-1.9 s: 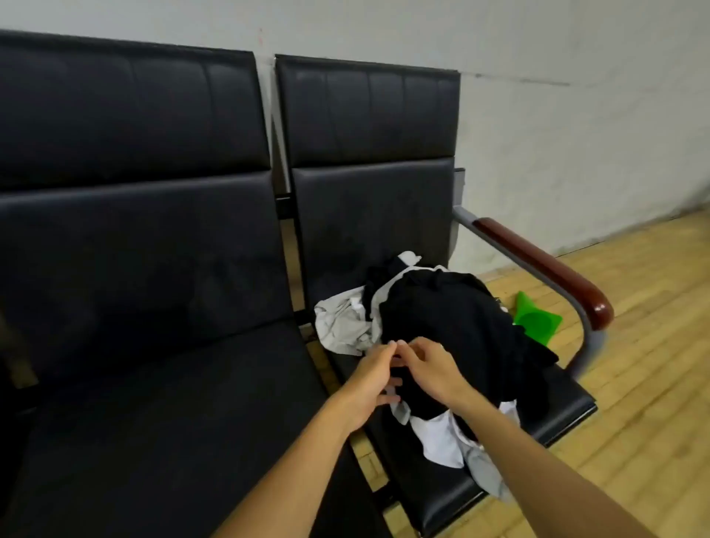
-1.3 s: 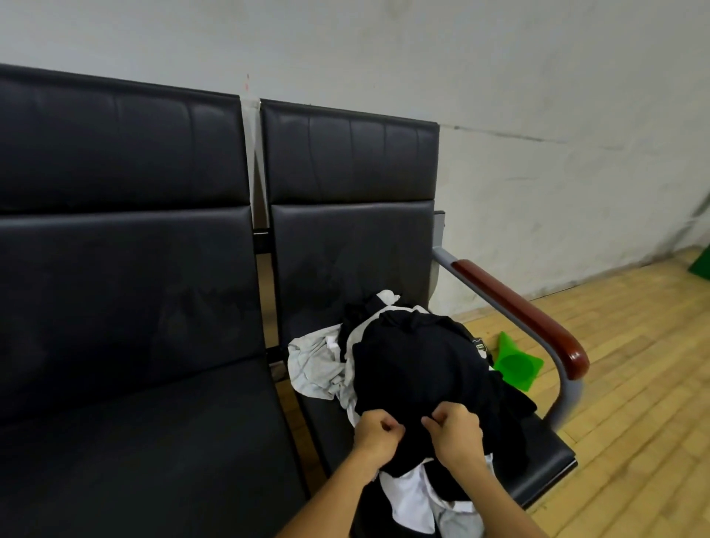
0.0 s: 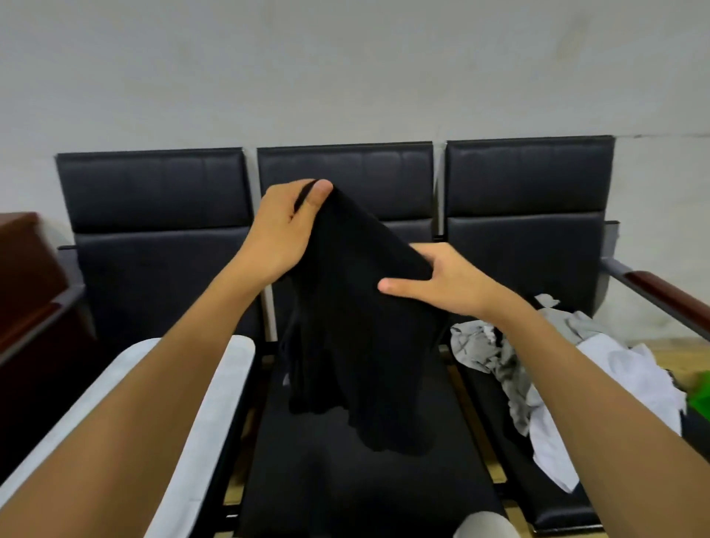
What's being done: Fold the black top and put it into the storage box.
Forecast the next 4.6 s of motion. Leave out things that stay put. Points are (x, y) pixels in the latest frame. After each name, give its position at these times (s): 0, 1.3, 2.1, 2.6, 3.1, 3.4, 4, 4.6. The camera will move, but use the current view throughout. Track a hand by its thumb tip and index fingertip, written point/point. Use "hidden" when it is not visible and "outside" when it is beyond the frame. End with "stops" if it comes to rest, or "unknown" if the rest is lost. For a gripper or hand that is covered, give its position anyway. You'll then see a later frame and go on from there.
black top: (357, 316) (269, 364) (261, 438) (324, 385) (329, 349) (336, 322) (327, 343) (347, 284)
left hand: (328, 179)/(313, 218) (268, 302)/(265, 294) (288, 317)/(291, 320) (287, 310)/(301, 310) (231, 307)/(252, 307) (236, 254)/(263, 253) (193, 281)/(221, 294) (215, 236)/(235, 226)
right hand: (382, 284)/(377, 265) (278, 256)/(242, 283) (302, 323)/(292, 325) (350, 283)/(332, 290) (400, 249)/(379, 248) (411, 243)/(398, 241) (394, 319)/(410, 325) (443, 219)/(445, 219)

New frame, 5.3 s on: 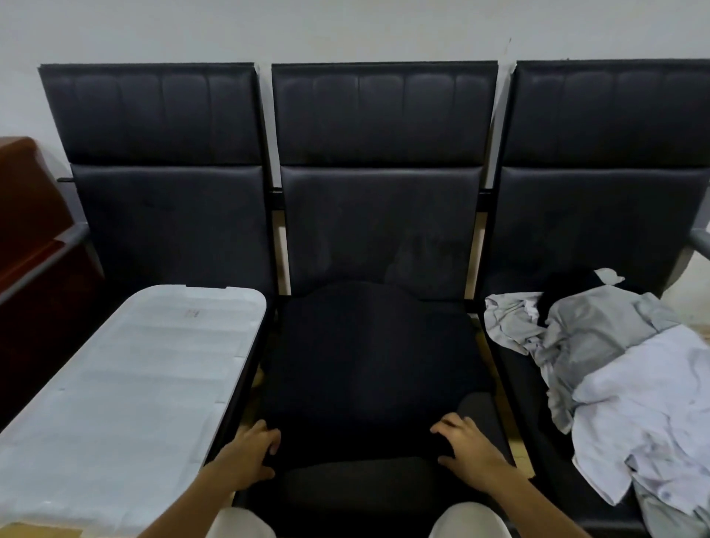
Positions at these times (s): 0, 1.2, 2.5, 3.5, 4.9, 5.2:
black top: (372, 377) (432, 406) (442, 386) (351, 371) (352, 331) (356, 355)
left hand: (272, 479)/(272, 458) (487, 354)/(482, 354) (504, 324)/(517, 296) (405, 372)/(444, 358) (269, 257)/(267, 242) (239, 284)/(264, 261)
right hand: (438, 455)/(429, 430) (503, 381)/(498, 377) (562, 369)/(553, 376) (422, 424)/(438, 412) (443, 257)/(464, 244) (455, 269)/(447, 255)

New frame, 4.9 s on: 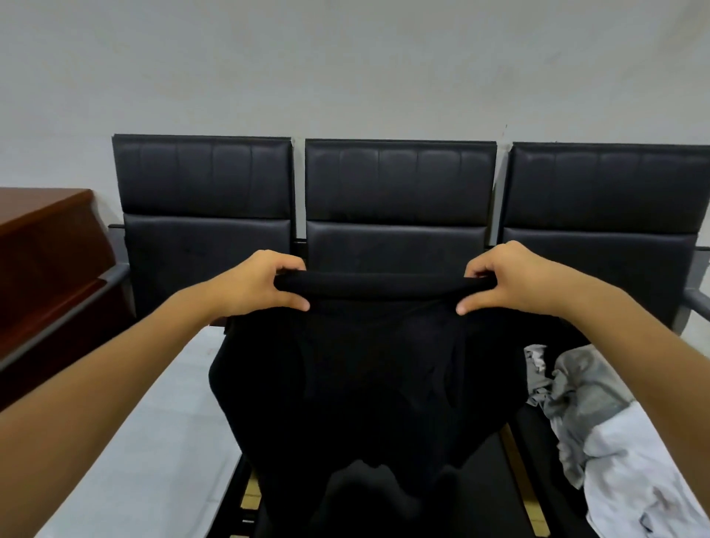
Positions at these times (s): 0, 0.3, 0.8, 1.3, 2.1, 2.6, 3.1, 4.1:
black top: (377, 372) (380, 393) (373, 344) (378, 360) (375, 401) (375, 385) (373, 414) (413, 447)
left hand: (308, 304)/(308, 292) (281, 326)/(304, 308) (278, 258)/(295, 257) (253, 257)/(277, 256) (300, 287)/(286, 301) (327, 321)/(318, 314) (317, 435)/(310, 429) (421, 404)/(407, 373)
right hand: (456, 310)/(472, 299) (465, 320)/(459, 308) (479, 272)/(470, 282) (486, 265)/(473, 267) (468, 299)/(473, 313) (439, 334)/(439, 329) (444, 436)/(459, 425) (457, 415)/(445, 385)

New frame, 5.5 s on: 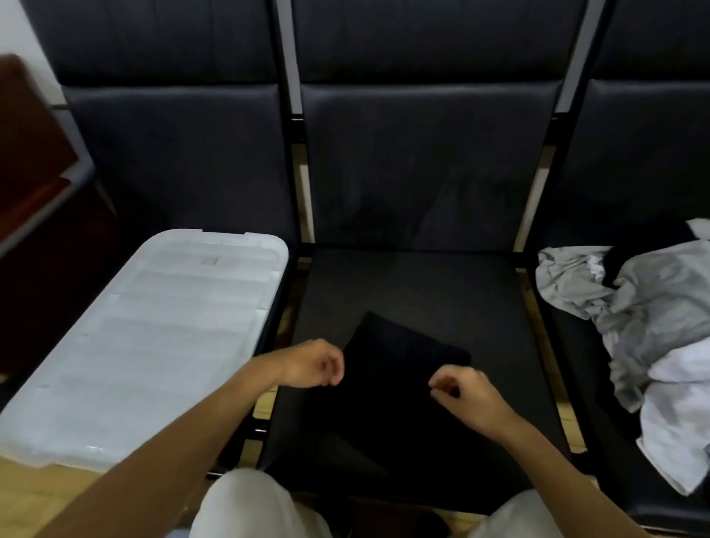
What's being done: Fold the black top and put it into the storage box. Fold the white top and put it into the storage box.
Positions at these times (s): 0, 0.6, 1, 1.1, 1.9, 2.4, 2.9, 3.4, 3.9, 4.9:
black top: (399, 388) (397, 391) (272, 397) (176, 437) outside outside hidden hidden hidden hidden
white tank top: (679, 416) (679, 416) (679, 416) (679, 416) (679, 416) (679, 416) (679, 416) (679, 416) outside (586, 373)
left hand: (325, 375)/(340, 382) (387, 373)/(388, 356) (259, 383)/(240, 382) (168, 437)/(154, 425) outside outside (183, 449)/(191, 444) (572, 384)/(580, 370) (611, 396)/(614, 384) (656, 247)/(673, 227)
right hand: (429, 395)/(426, 390) (415, 391)/(417, 370) (310, 381)/(308, 377) (231, 408)/(221, 398) outside outside (213, 445)/(216, 437) (586, 380)/(592, 377) outside (657, 273)/(621, 215)

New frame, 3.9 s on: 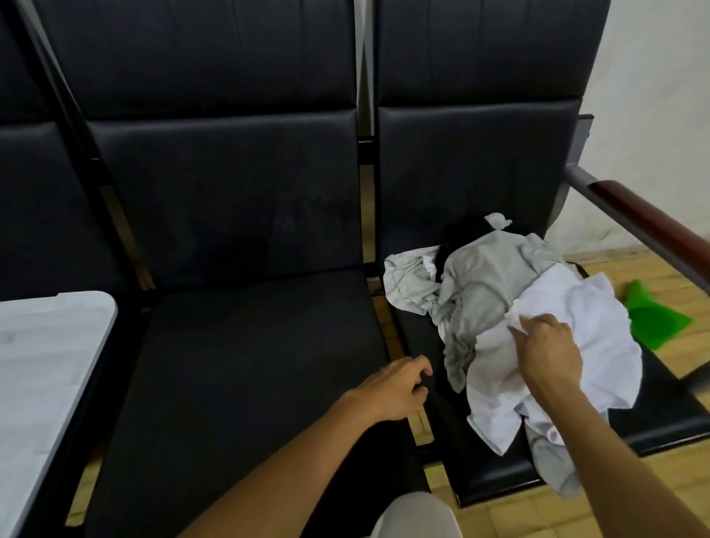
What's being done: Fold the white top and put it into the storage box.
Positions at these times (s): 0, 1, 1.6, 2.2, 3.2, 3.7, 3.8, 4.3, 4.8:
white tank top: (560, 349) (188, 425) outside outside outside outside outside outside outside
left hand: (428, 386)/(433, 373) (285, 270)/(313, 247) (65, 319)/(48, 308) outside outside outside unknown
right hand: (515, 329)/(523, 324) (320, 290)/(308, 236) (183, 391)/(142, 308) (92, 306)/(81, 307) outside/(86, 456) outside/(102, 492) outside/(133, 462) (193, 340)/(196, 383) outside/(32, 422)

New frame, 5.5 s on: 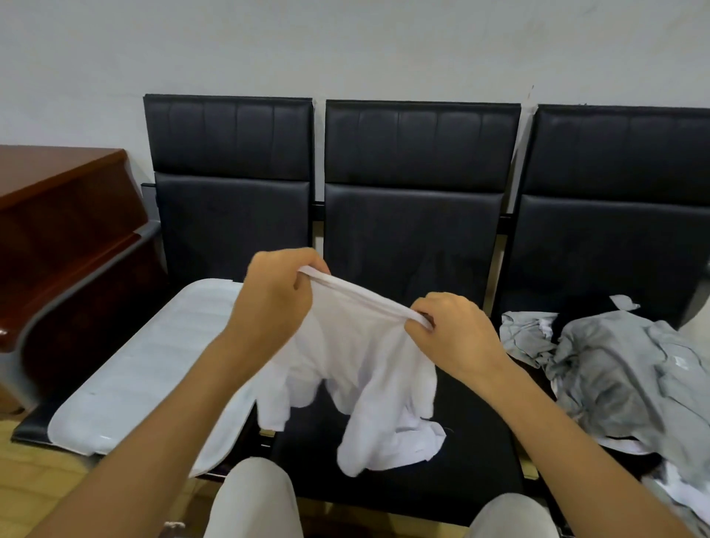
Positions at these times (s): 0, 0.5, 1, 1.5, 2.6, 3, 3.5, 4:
white tank top: (355, 361) (310, 367) (370, 279) (373, 365) (420, 381) (446, 371) (456, 367) (471, 380)
left hand: (292, 275)/(324, 278) (225, 235)/(248, 238) (240, 210)/(248, 217) (244, 422)/(266, 429) (487, 357)/(477, 346) (522, 336)/(526, 332) (542, 315)/(547, 302) (562, 320)/(566, 307)
right hand: (409, 316)/(411, 325) (421, 358)/(428, 379) (509, 214)/(496, 206) (453, 451)/(451, 450) (498, 395)/(502, 393) (531, 368)/(523, 371) (579, 377)/(590, 372) (608, 402)/(612, 399)

